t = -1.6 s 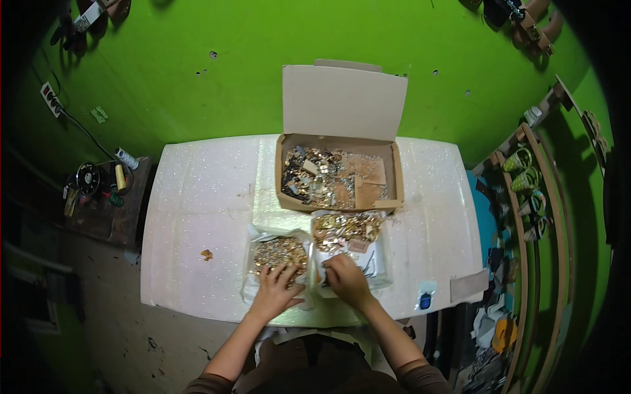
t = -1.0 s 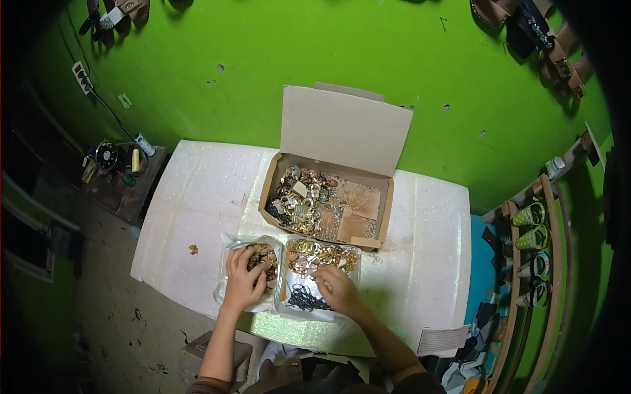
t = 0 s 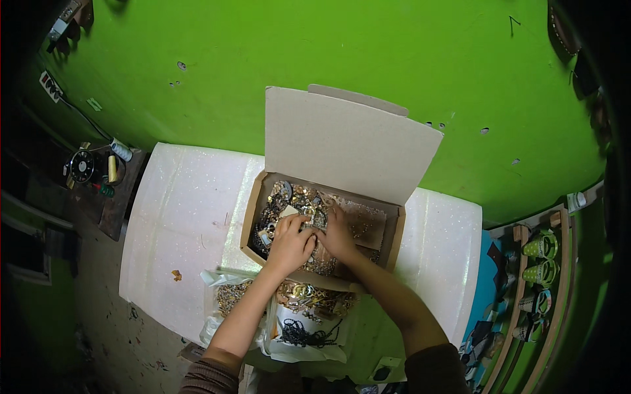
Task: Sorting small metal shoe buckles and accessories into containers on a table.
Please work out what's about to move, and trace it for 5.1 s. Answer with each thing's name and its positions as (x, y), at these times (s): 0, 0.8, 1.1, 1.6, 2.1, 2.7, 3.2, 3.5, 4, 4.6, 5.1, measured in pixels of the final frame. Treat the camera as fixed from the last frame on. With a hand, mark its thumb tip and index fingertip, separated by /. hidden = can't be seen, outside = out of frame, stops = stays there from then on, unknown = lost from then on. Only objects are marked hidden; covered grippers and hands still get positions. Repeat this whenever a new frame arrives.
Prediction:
handful of small metal rivets: hidden (326, 220) (304, 233) (290, 229) (290, 230) (295, 230) (299, 230) (295, 228) (308, 237) (321, 259) (311, 276)
left hand: (312, 238)/(314, 230) (296, 212)/(312, 207) (302, 211)/(319, 207) (288, 210)/(302, 203) (288, 213)/(302, 206) unknown
right hand: (320, 229)/(329, 208) (328, 222)/(327, 216) (313, 227)/(305, 218) (328, 257)/(317, 245) (325, 268)/(321, 265) (327, 242)/(326, 233) (333, 221)/(332, 211) (324, 234)/(323, 227) (324, 231)/(320, 223) (340, 265)/(320, 252) (321, 281)/(312, 273)

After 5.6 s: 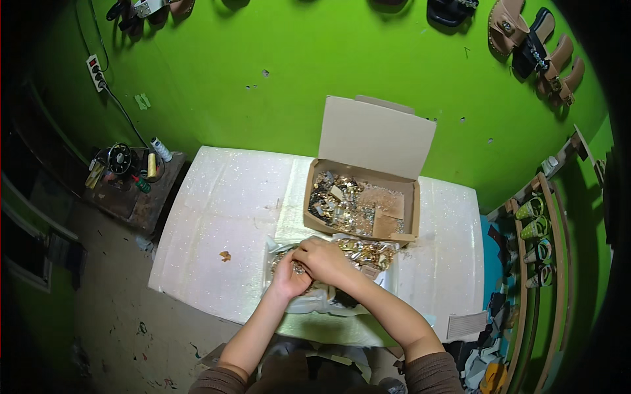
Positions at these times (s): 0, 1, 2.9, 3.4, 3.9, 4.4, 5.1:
handful of small metal rivets: (298, 267) (283, 275) (283, 282) (270, 273) (285, 271) stops
left hand: (297, 249)/(308, 248) (288, 259)/(298, 258) (280, 268)/(288, 264) (267, 258)/(279, 255) (284, 257)/(299, 252) stops
right hand: (304, 261)/(299, 256) (287, 271)/(291, 267) (320, 278)/(318, 275) (318, 271)/(319, 264) (296, 273)/(298, 265) (300, 273)/(302, 269) (295, 270)/(294, 271)

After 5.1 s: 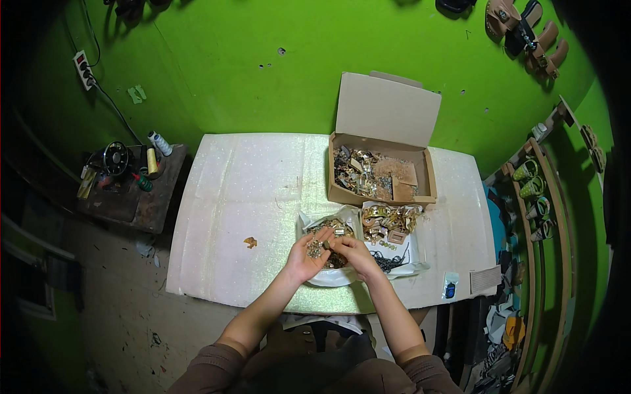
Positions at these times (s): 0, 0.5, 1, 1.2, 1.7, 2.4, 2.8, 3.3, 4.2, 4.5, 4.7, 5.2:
handful of small metal rivets: (315, 249) (314, 249) (313, 250) (310, 249) (309, 247) (310, 245) (317, 240) (327, 245) (315, 247) (316, 243) (322, 245) (329, 247)
right hand: (333, 244)/(330, 245) (339, 239)/(338, 234) (338, 240)/(341, 234) (350, 236)/(353, 231) (350, 243)/(353, 238) (349, 239)/(349, 236) (339, 241)/(328, 239) (336, 240)/(329, 239) (341, 237)/(333, 230) (347, 237)/(341, 222) (344, 239)/(336, 234) (339, 238)/(328, 234)

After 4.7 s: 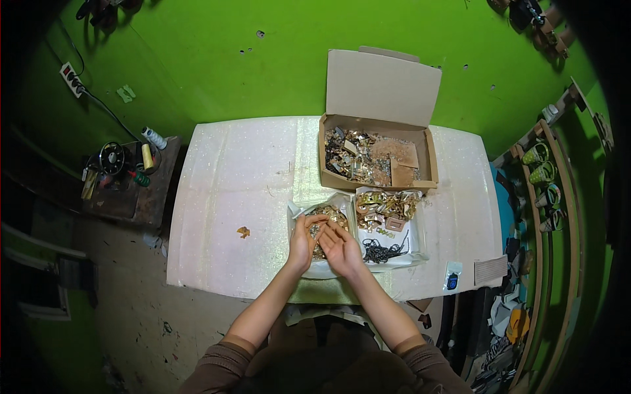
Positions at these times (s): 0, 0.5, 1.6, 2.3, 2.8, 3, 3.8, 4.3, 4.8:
left hand: (300, 215)/(323, 217) (303, 212)/(329, 219) (302, 213)/(321, 213) (330, 232)/(330, 223) (323, 226)/(323, 222) (328, 219)/(328, 213) (375, 169)/(373, 166) (367, 165)/(367, 163) (364, 165)/(364, 163)
right hand: (337, 227)/(329, 221) (332, 226)/(321, 222) (338, 220)/(335, 210) (341, 228)/(339, 224) (331, 229)/(332, 225) (335, 235)/(334, 230) (392, 175)/(383, 172) (383, 195)/(378, 196) (374, 200)/(367, 192)

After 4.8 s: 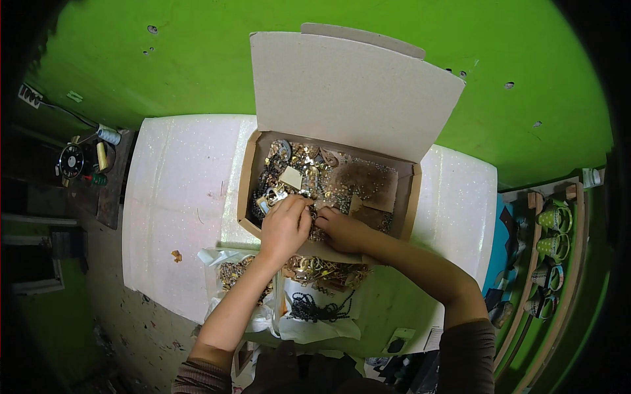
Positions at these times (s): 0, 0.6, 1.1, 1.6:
pinch of small metal rivets: hidden (322, 229) (327, 192) (298, 197)
left hand: (305, 209)/(308, 204) (303, 205)/(306, 201) (299, 185)/(317, 182) (293, 181)/(307, 174)
right hand: (325, 239)/(319, 226) (316, 241)/(320, 231) (326, 203)/(323, 197) (324, 186)/(301, 178)

